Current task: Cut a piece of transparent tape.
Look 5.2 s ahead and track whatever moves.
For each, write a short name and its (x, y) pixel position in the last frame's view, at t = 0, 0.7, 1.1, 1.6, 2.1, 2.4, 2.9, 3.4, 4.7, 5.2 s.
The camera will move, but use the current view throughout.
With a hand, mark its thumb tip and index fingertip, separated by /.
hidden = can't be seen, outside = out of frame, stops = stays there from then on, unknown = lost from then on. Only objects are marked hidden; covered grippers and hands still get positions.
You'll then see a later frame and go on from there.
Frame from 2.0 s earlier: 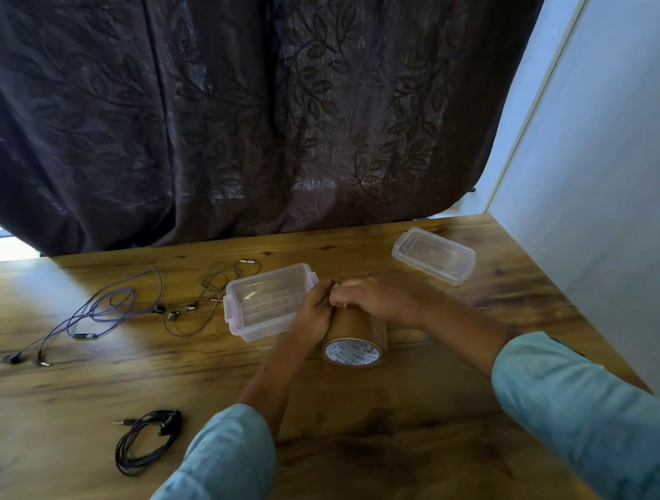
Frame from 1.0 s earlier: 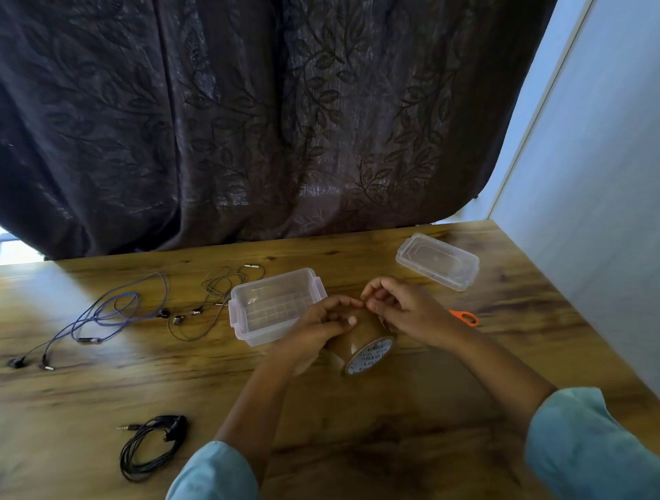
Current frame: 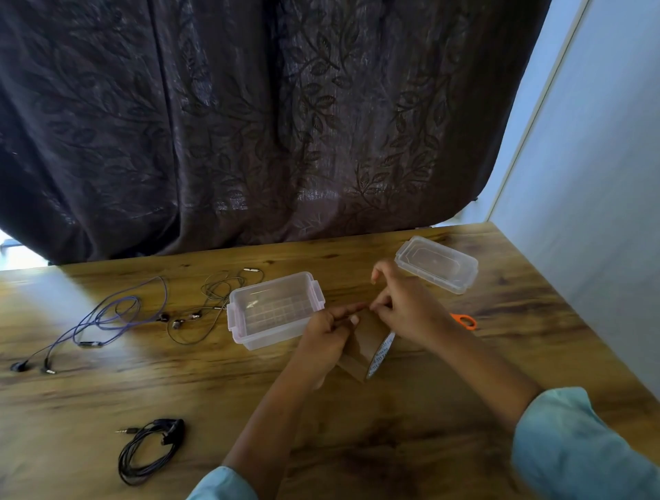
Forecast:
brown tape roll: (366, 346) (367, 345) (370, 346) (370, 344) (371, 344) (374, 341) (371, 347) (375, 336) stops
left hand: (356, 315)/(373, 304) (356, 312)/(373, 301) (355, 314)/(370, 304) (354, 315)/(369, 304) (355, 312)/(370, 302) (358, 307)/(372, 299) (358, 309)/(378, 313) (361, 303)/(381, 301) (359, 304)/(373, 297) (357, 307)/(369, 297)
right hand: (373, 304)/(370, 279) (375, 298)/(368, 280) (375, 302)/(367, 277) (379, 299)/(367, 276) (378, 298)/(366, 275) (380, 297)/(373, 269) (375, 300)/(367, 274) (385, 295)/(372, 276) (390, 304)/(372, 278) (389, 296)/(368, 278)

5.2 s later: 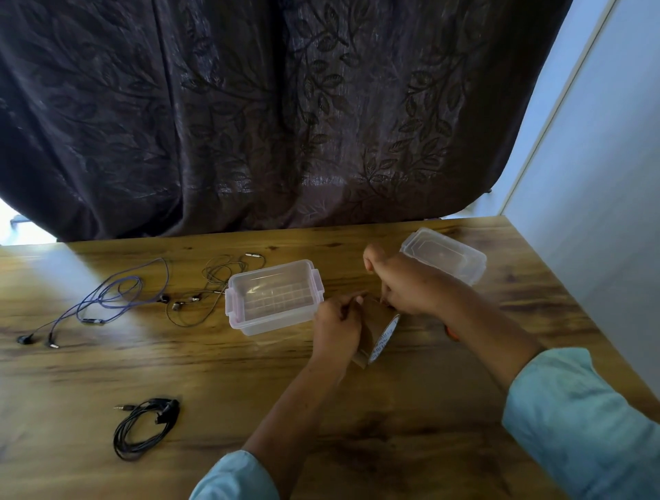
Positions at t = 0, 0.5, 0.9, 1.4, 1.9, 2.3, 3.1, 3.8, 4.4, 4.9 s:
brown tape roll: (375, 330) (376, 329) (379, 329) (375, 334) (377, 321) (378, 324) (362, 310) (374, 330) (375, 325) (375, 323)
orange-handled scissors: (451, 333) (451, 333) (451, 333) (451, 333) (451, 333) (451, 333) (451, 333) (451, 333) (462, 308) (449, 317)
left hand: (356, 299)/(369, 289) (357, 298)/(373, 290) (357, 296)/(375, 293) (359, 295)/(376, 298) (362, 302)/(364, 284) (362, 305)/(362, 283) (354, 328)/(359, 272) (384, 286)/(391, 295) (380, 285)/(387, 270) (371, 279)/(384, 280)
right hand: (389, 289)/(368, 270) (389, 287)/(373, 266) (387, 286)/(371, 255) (372, 289)/(366, 266) (387, 280)/(380, 266) (382, 284)/(384, 260) (388, 270)/(398, 252) (405, 264)/(418, 241) (439, 316)/(450, 288) (445, 310)/(445, 297)

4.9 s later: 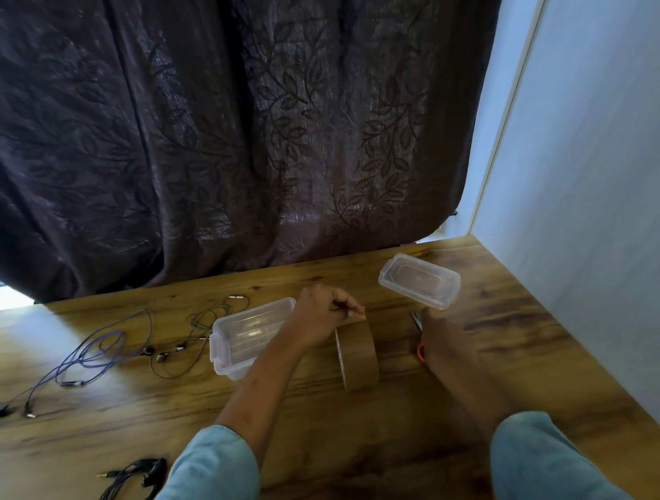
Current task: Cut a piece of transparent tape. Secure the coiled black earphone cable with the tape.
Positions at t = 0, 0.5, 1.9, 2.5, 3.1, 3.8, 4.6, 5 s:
brown tape roll: (357, 354) (356, 353) (353, 351) (346, 347) (350, 345) (353, 322) (345, 343) (345, 343)
orange-handled scissors: (421, 340) (413, 337) (387, 317) (384, 314) (400, 347) (397, 353) (394, 359) (394, 359)
small cut piece of tape: hidden hidden hidden (346, 288) (329, 303) (305, 311) (137, 410) (88, 457)
left hand: (350, 310)/(362, 310) (343, 316)/(364, 304) (346, 319)/(367, 306) (344, 303)/(355, 282) (346, 347)/(327, 293) (326, 338)/(308, 298) (135, 432)/(141, 408) (84, 465)/(87, 458)
right hand: (426, 332)/(425, 319) (417, 334)/(412, 315) (389, 337)/(386, 290) (391, 326)/(388, 293) (400, 370)/(412, 328) (353, 335)/(361, 306) (172, 412)/(175, 411) (157, 443)/(137, 450)

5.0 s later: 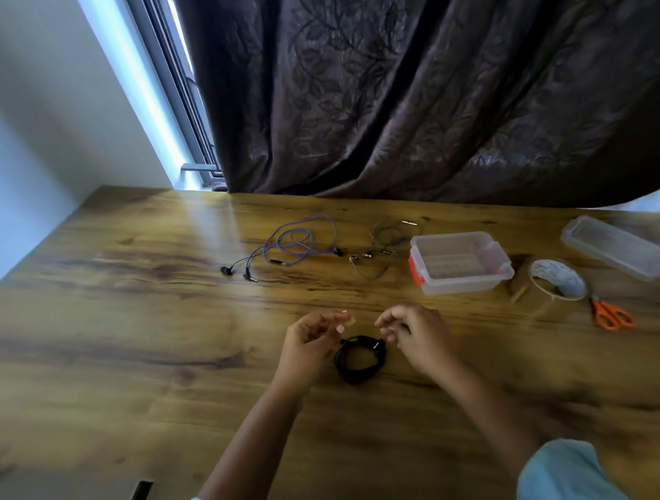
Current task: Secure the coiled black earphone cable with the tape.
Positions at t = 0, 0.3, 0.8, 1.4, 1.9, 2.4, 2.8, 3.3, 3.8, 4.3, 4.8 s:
small cut piece of tape: (346, 319) (349, 326) (368, 329) (391, 335) (384, 337) (373, 335) (393, 317) (368, 334) (377, 338) (383, 326) (360, 332)
left hand: (341, 324)/(349, 319) (351, 331)/(355, 328) (367, 335)/(356, 329) (389, 340)/(386, 335) (378, 340)/(377, 333) (354, 345)/(367, 333) (298, 326)/(298, 316) (342, 349)/(337, 335) (354, 350)/(351, 318) (348, 338)/(343, 325) (350, 337)/(354, 340)
right hand: (390, 324)/(374, 325) (418, 327)/(404, 327) (401, 330)/(384, 323) (398, 341)/(388, 330) (381, 338)/(374, 327) (368, 330)/(363, 327) (393, 303)/(386, 303) (364, 333)/(363, 325) (372, 350)/(370, 331) (383, 321)/(380, 317) (359, 326)/(356, 323)

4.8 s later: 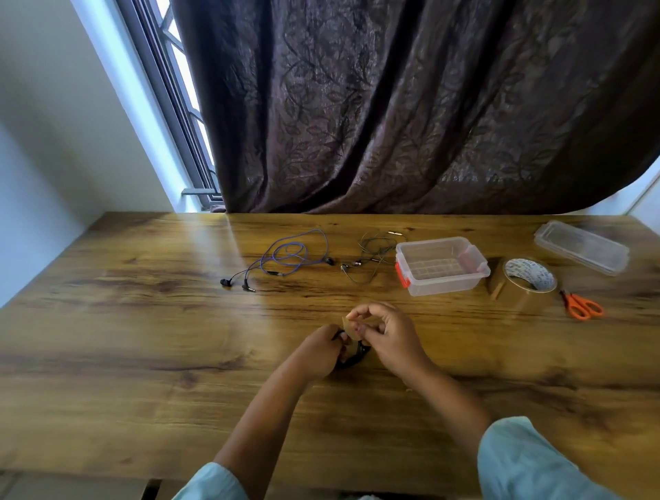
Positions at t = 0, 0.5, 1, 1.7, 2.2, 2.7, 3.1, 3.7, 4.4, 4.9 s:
small cut piece of tape: (352, 328) (348, 323) (350, 308) (352, 300) (355, 302) (353, 302) (355, 304) (363, 305) (366, 301) (402, 314)
coiled black earphone cable: (352, 350) (347, 347) (352, 330) (359, 322) (354, 313) (353, 315) (356, 319) (357, 320) (363, 321) (398, 329)
left hand: (344, 335)/(348, 339) (342, 328)/(357, 331) (349, 312)/(359, 322) (348, 297)/(362, 315) (363, 306)/(357, 295) (353, 297)/(358, 305) (357, 300)/(348, 303) (360, 306)/(356, 303) (360, 308)/(358, 300) (381, 319)/(380, 312)
right hand: (351, 323)/(347, 318) (350, 318)/(343, 315) (350, 307)/(345, 293) (352, 312)/(349, 297) (358, 305)/(351, 297) (349, 303)/(350, 298) (356, 307)/(358, 299) (355, 309)/(356, 292) (373, 300)/(367, 303) (418, 318)/(411, 312)

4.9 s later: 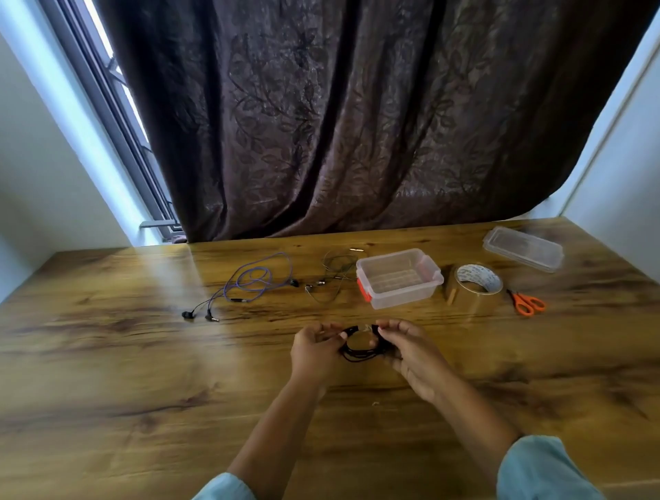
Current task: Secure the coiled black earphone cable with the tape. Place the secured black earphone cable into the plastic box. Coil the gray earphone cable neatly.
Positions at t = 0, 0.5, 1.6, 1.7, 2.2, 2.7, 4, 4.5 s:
small cut piece of tape: (364, 328) (401, 278) hidden hidden hidden (404, 271) (404, 271) hidden
coiled black earphone cable: (364, 343) (398, 293) (395, 284) (395, 285) (416, 281) stops
gray earphone cable: (331, 275) (331, 275) (331, 275) (331, 275) (331, 275) (331, 275) (283, 288) (304, 276)
left hand: (344, 336)/(343, 329) (381, 286)/(384, 280) (382, 271)/(389, 272) (384, 272)/(391, 272) (362, 272)/(374, 262) (292, 301)/(298, 294) (285, 279)/(257, 233) (259, 274)/(275, 255)
right hand: (378, 331)/(372, 326) (425, 283)/(413, 274) (422, 262)/(414, 266) (422, 262)/(415, 266) (377, 266)/(374, 268) (305, 326)/(297, 297) (287, 267)/(274, 263) (340, 246)/(320, 246)

